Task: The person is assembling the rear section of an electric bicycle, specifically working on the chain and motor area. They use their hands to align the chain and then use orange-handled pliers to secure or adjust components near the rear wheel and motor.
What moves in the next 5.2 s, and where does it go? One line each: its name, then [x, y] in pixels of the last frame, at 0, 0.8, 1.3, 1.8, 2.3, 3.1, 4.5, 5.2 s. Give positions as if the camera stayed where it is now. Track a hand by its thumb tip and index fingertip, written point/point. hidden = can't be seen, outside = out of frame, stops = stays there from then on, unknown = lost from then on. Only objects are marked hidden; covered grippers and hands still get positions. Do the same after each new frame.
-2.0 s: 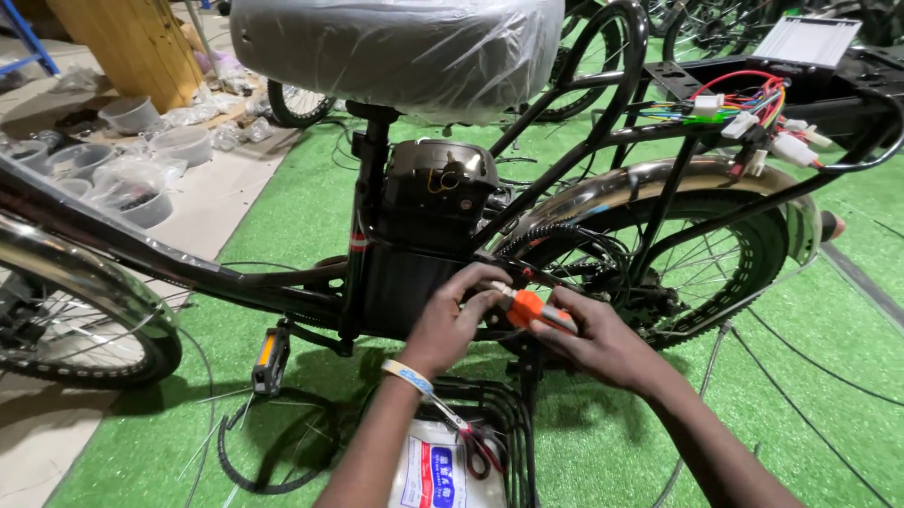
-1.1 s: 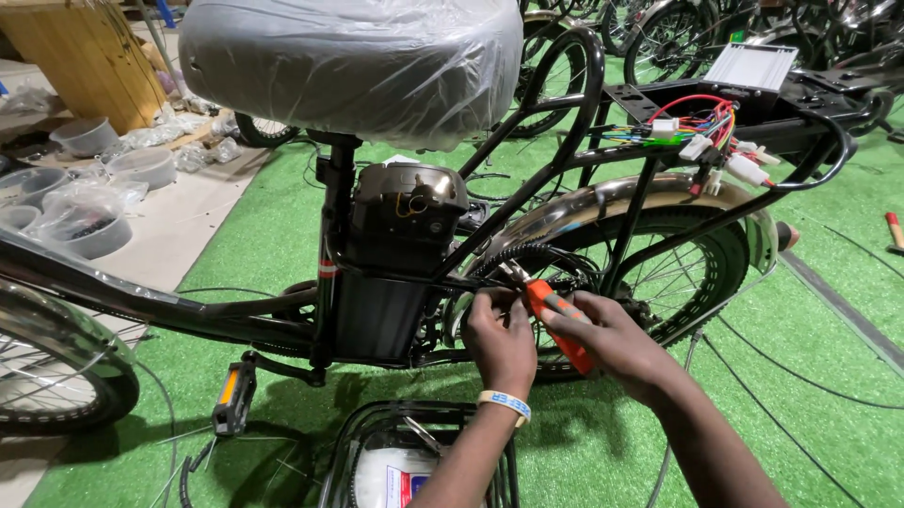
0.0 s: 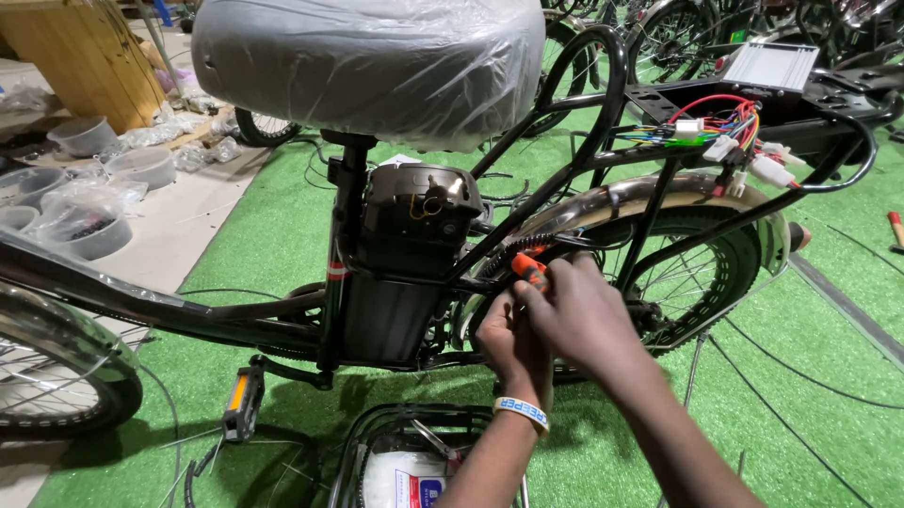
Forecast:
left hand: [536, 294]/[537, 292] [522, 306]/[528, 285] [520, 316]/[524, 297] [524, 265]/[546, 290] [555, 260]/[547, 273] [528, 253]/[557, 282] [547, 270]/[563, 289] [547, 257]/[554, 284]
right hand: [522, 291]/[546, 293] [508, 296]/[539, 297] [519, 312]/[548, 306] [527, 313]/[539, 326] [525, 318]/[532, 327] [520, 322]/[521, 326] [531, 326]/[550, 337] [550, 323]/[563, 331]

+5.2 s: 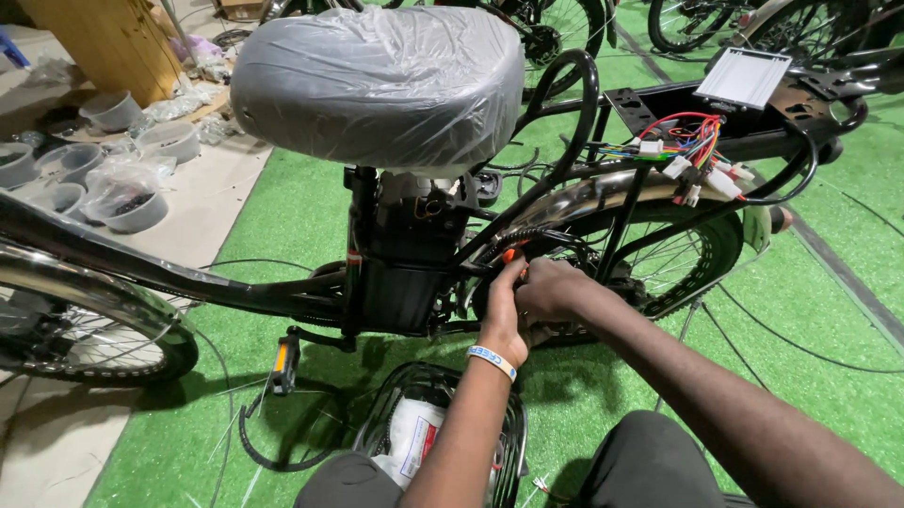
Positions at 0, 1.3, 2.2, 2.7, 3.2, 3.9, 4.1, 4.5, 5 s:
orange-handled pliers: [513, 260] [524, 282] [512, 371] [467, 438] hidden hidden hidden hidden [439, 444]
left hand: [523, 253]/[533, 272] [521, 292]/[528, 294] [504, 383]/[501, 399] [463, 384]/[454, 387] [461, 319]/[473, 305] [470, 283]/[475, 285] [474, 283]/[476, 286] [473, 284]/[475, 286] [451, 299]/[457, 299]
right hand: [525, 308]/[538, 313] [517, 304]/[533, 300] [507, 395]/[508, 379] [471, 451]/[482, 437] [509, 263]/[511, 254] [506, 255]/[506, 262] [513, 255]/[513, 258] [509, 247]/[513, 251] [502, 259]/[512, 258]

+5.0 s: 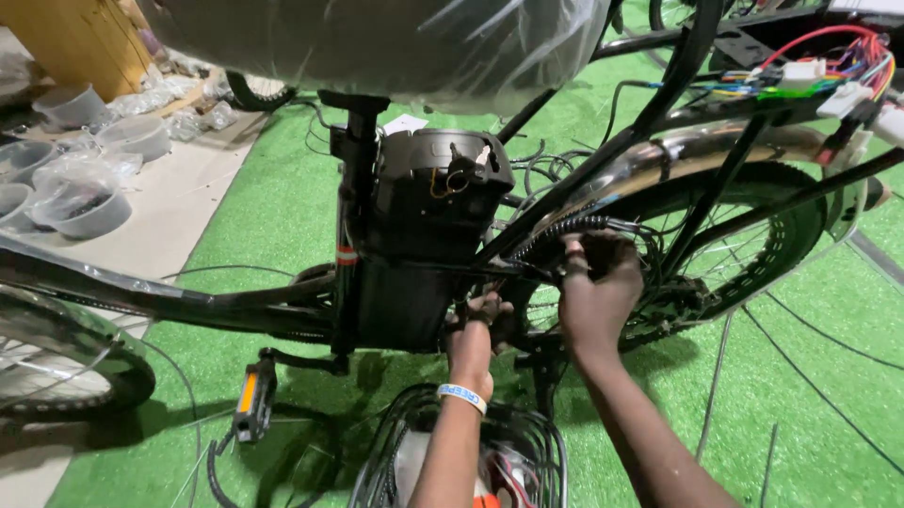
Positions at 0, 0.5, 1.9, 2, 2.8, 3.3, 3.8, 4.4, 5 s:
orange-handled pliers: [487, 501] outside [496, 437] [485, 445] outside outside outside hidden hidden
white zip tie: hidden hidden hidden hidden hidden hidden hidden [600, 296] [591, 253]
left hand: [494, 300]/[500, 300] [480, 351]/[472, 363] [479, 366]/[476, 381] [478, 377]/[472, 396] [464, 445]/[450, 432] [460, 421]/[455, 417] [499, 361]/[493, 356] [545, 339]/[549, 318] [544, 313]/[531, 321]
right hand: [572, 244]/[586, 243] outside [503, 435]/[515, 432] [502, 442]/[518, 431] [516, 480]/[518, 482] [505, 436]/[515, 431] [563, 363]/[574, 357] [567, 308]/[566, 296] [614, 276]/[619, 287]

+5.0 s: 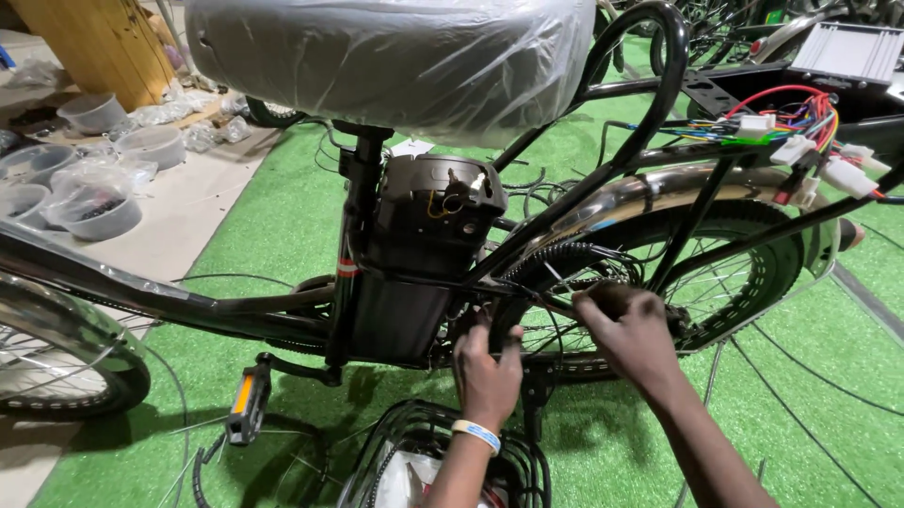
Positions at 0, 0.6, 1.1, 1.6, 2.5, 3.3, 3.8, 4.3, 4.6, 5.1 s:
white zip tie: [561, 279] [528, 279] [532, 272] [537, 265] [554, 272] hidden hidden hidden hidden hidden
left hand: [517, 334]/[505, 342] [504, 358]/[505, 338] [517, 344]/[506, 327] [517, 351]/[506, 333] [534, 329]/[513, 337] [528, 335]/[522, 345] [528, 332]/[521, 313] [527, 340]/[522, 328] [530, 347]/[534, 349] [531, 338]/[540, 328]
right hand: [581, 302]/[587, 312] [538, 281]/[536, 297] [531, 275]/[528, 290] [552, 278]/[557, 283] [594, 284]/[589, 275] [571, 297]/[553, 260] [568, 299]/[550, 267] [561, 294]/[555, 259] [556, 286]/[553, 267] [544, 278]/[548, 271]

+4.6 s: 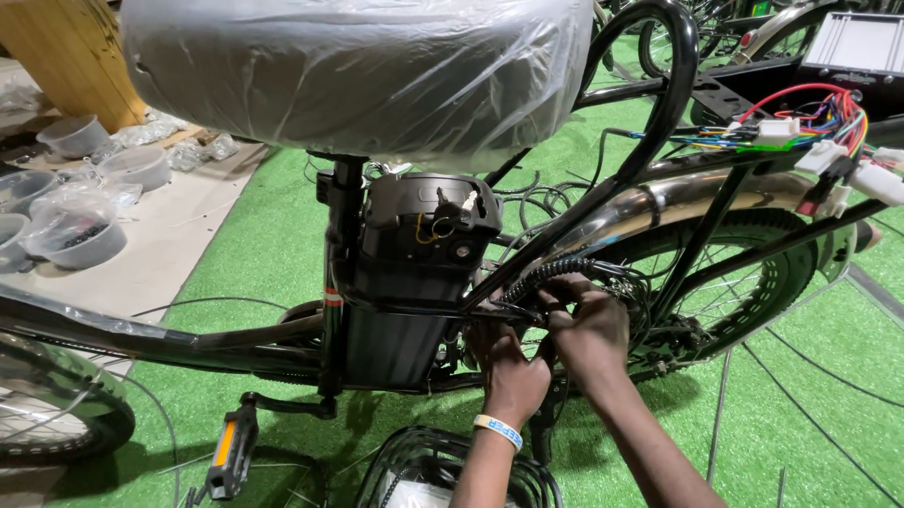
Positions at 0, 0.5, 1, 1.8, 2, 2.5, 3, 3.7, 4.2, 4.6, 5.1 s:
white zip tie: hidden hidden hidden hidden hidden [583, 279] [575, 267] [566, 255] [567, 253] [577, 250] hidden
left hand: [532, 366]/[537, 367] [533, 359]/[542, 347] [542, 364]/[504, 335] [541, 360]/[528, 359] [540, 363]/[530, 359] [528, 355]/[528, 355] [502, 362]/[474, 324] [487, 326]/[486, 326] [488, 335]/[488, 324] [486, 339]/[484, 326] [476, 349]/[485, 357]
right hand: [558, 304]/[553, 284] [544, 296]/[548, 288] [539, 300]/[545, 296] [545, 301]/[532, 291] [546, 299]/[535, 293] [566, 288]/[582, 276] [580, 298]/[576, 285] [543, 287]/[555, 290] [556, 280]/[559, 286] [557, 283]/[568, 278] [563, 335]/[547, 357]

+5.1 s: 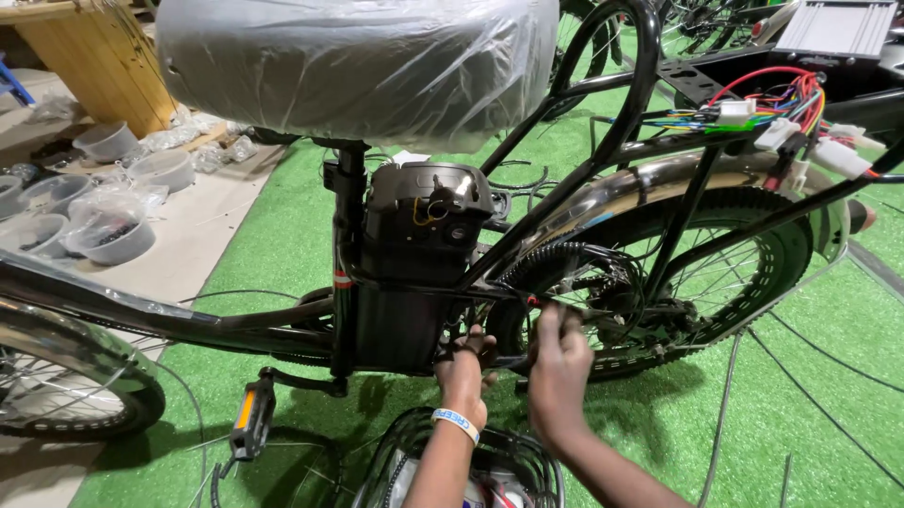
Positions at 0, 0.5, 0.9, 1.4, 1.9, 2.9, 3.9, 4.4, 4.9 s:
orange-handled pliers: hidden outside outside outside [488, 406] [556, 291] [613, 305] [563, 283] [534, 275]
left hand: [473, 332]/[482, 339] [490, 395]/[495, 399] [422, 464]/[418, 465] [421, 459]/[412, 453] [465, 394]/[489, 414] [537, 285]/[559, 291] [627, 335]/[639, 331] [574, 310]/[584, 308] [543, 289]/[573, 278]
right hand: [550, 313]/[536, 335] [481, 443]/[485, 456] outside outside [533, 430]/[546, 434] [602, 293]/[606, 264] [690, 330]/[680, 301] [657, 313]/[617, 269] [595, 289]/[573, 247]

